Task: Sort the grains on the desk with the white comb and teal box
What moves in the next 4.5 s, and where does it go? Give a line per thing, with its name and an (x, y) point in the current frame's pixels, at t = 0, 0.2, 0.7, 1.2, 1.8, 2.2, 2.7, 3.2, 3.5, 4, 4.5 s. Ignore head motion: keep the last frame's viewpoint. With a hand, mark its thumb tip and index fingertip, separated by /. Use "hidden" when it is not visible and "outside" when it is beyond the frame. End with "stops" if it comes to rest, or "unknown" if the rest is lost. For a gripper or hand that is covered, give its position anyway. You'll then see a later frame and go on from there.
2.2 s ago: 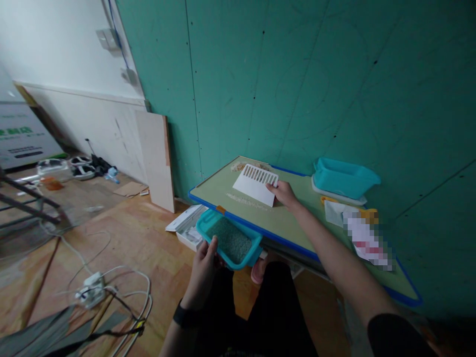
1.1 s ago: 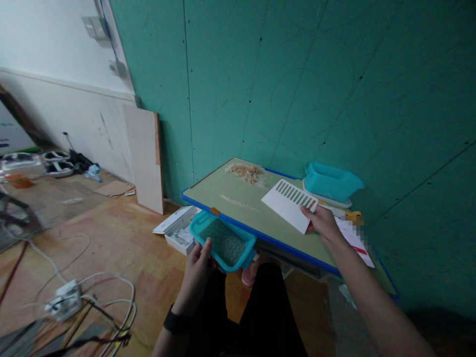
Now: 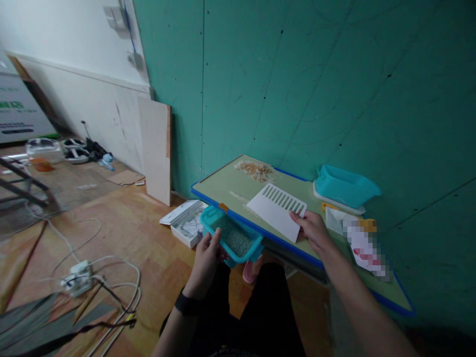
white slotted comb: (277, 210) (265, 210) (274, 206) (283, 207) (252, 200) (254, 201) (281, 202) (253, 193) (247, 198) (249, 196) (250, 187)
teal box with white grains: (232, 235) (231, 235) (229, 236) (227, 234) (221, 232) stops
left hand: (222, 229)/(219, 241) (221, 229)/(218, 240) (219, 229)/(216, 240) (217, 230)/(215, 239) (210, 229)/(210, 239) (210, 227)/(209, 239) (212, 227)/(211, 238) stops
right hand: (286, 212)/(289, 218) (276, 210)/(279, 215) (286, 208)/(288, 212) (292, 207)/(295, 212) (260, 201)/(266, 205) (264, 202)/(268, 205) (290, 205)/(294, 208) (262, 194)/(268, 197) (257, 199)/(262, 202) (260, 198)/(265, 201) (257, 188)/(262, 190)

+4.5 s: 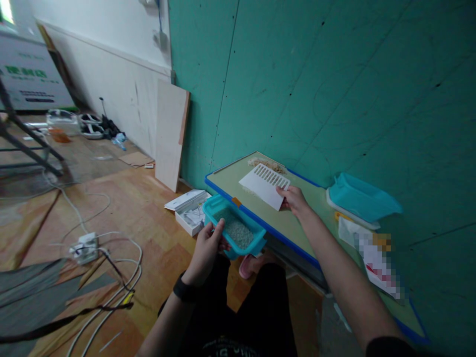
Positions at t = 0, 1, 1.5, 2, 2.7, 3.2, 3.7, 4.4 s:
white slotted comb: (265, 185) (257, 196) (259, 197) (261, 201) (321, 187) (308, 178) (304, 180) (304, 182)
left hand: (226, 220)/(224, 230) (225, 219)/(222, 231) (226, 220)/(223, 231) (226, 221)/(221, 231) (230, 225)/(222, 237) (231, 228)/(226, 235) stops
right hand: (273, 188)/(277, 190) (267, 198)/(270, 201) (268, 199)/(271, 201) (273, 204)/(274, 206) (328, 189)/(326, 188) (318, 182)/(317, 182) (312, 181)/(313, 181) (310, 181)/(311, 181)

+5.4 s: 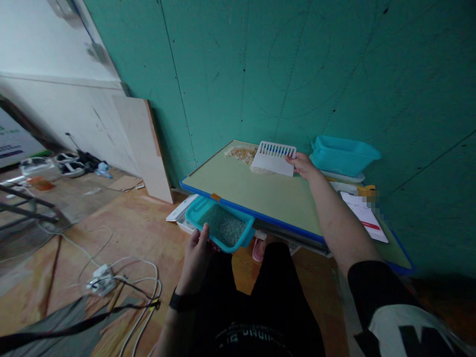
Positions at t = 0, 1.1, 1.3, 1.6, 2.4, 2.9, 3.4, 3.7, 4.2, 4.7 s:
white slotted comb: (274, 159) (259, 158) (256, 157) (255, 159) (250, 176) (252, 168) (276, 169) (266, 177) (283, 179) (296, 196)
teal box with white grains: (220, 223) (220, 224) (219, 224) (220, 223) (219, 224) (220, 225) (224, 228) (224, 228) (228, 232) (228, 229)
left hand: (212, 224)/(210, 232) (211, 226)/(209, 231) (211, 225)/(210, 230) (211, 225)/(209, 234) (209, 226)/(210, 237) (209, 226)/(210, 235) (212, 229)/(213, 238) (213, 230)/(215, 237) (218, 233)/(220, 241) (218, 231)/(220, 242)
right hand: (281, 158)/(283, 157) (266, 156)/(268, 157) (263, 156)/(265, 159) (262, 160)/(266, 167) (259, 180)/(260, 183) (264, 176)/(265, 181) (284, 174)/(285, 179) (275, 186)/(277, 190) (293, 187)/(294, 191) (309, 203)/(309, 206)

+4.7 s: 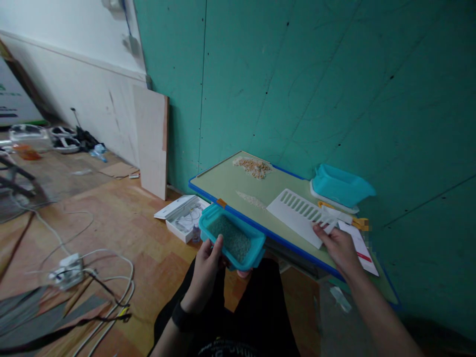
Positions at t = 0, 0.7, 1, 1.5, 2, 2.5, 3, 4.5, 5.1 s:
white slotted comb: (300, 216) (267, 200) (260, 201) (261, 201) (314, 219) (278, 203) (258, 203) (248, 192) (244, 196)
teal box with white grains: (232, 237) (229, 234) (228, 235) (229, 235) (228, 235) (227, 234) (227, 233) (220, 228) (225, 230)
left hand: (224, 237)/(221, 248) (221, 231)/(218, 244) (220, 231)/(217, 243) (219, 231)/(217, 243) (219, 232)/(217, 243) (218, 230)/(215, 242) (219, 229)/(217, 240) (211, 221)/(208, 234) (216, 225)/(214, 237)
right hand: (312, 225)/(310, 227) (276, 205)/(277, 212) (270, 203)/(272, 210) (273, 204)/(273, 211) (325, 227)/(324, 225) (287, 208)/(289, 213) (268, 206)/(270, 211) (255, 196)/(260, 199) (252, 198)/(256, 202)

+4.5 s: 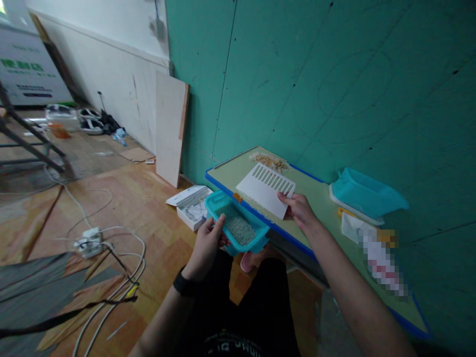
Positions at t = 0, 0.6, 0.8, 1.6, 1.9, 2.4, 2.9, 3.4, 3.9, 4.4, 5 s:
white slotted comb: (266, 189) (263, 193) (263, 193) (266, 193) (295, 202) (299, 221) (294, 207) (265, 196) (297, 184) (319, 212) (286, 199)
left hand: (229, 215)/(223, 227) (234, 220)/(228, 231) (234, 219)/(229, 230) (235, 220)/(229, 231) (234, 221)/(231, 231) (237, 222)/(231, 233) (231, 219)/(227, 229) (227, 215)/(223, 225) (227, 215)/(221, 226) (227, 217)/(222, 228) (230, 218)/(223, 228)
right hand: (275, 194)/(278, 198) (272, 195)/(274, 200) (273, 196)/(274, 200) (277, 196)/(277, 200) (305, 209)/(305, 211) (308, 227)/(306, 232) (304, 213)/(305, 217) (275, 199)/(275, 203) (303, 190)/(305, 194) (328, 217)/(330, 217) (294, 203)/(297, 207)

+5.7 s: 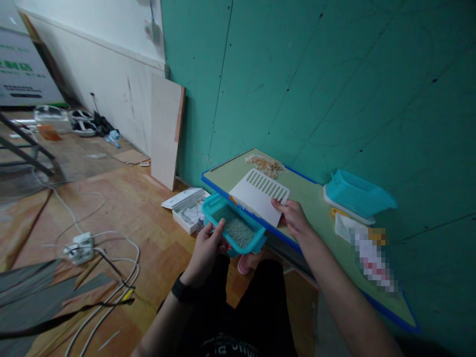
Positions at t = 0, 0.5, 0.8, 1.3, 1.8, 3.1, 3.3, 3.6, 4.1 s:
white slotted comb: (260, 196) (262, 194) (272, 192) (280, 185) (253, 189) (283, 188) (299, 196) (276, 194) (257, 193)
right hand: (268, 200)/(271, 204) (270, 198)/(272, 202) (283, 197)/(283, 200) (286, 190)/(289, 192) (261, 193)/(265, 196) (288, 192)/(291, 196) (303, 198)/(308, 200) (283, 198)/(285, 200) (265, 199)/(266, 200)

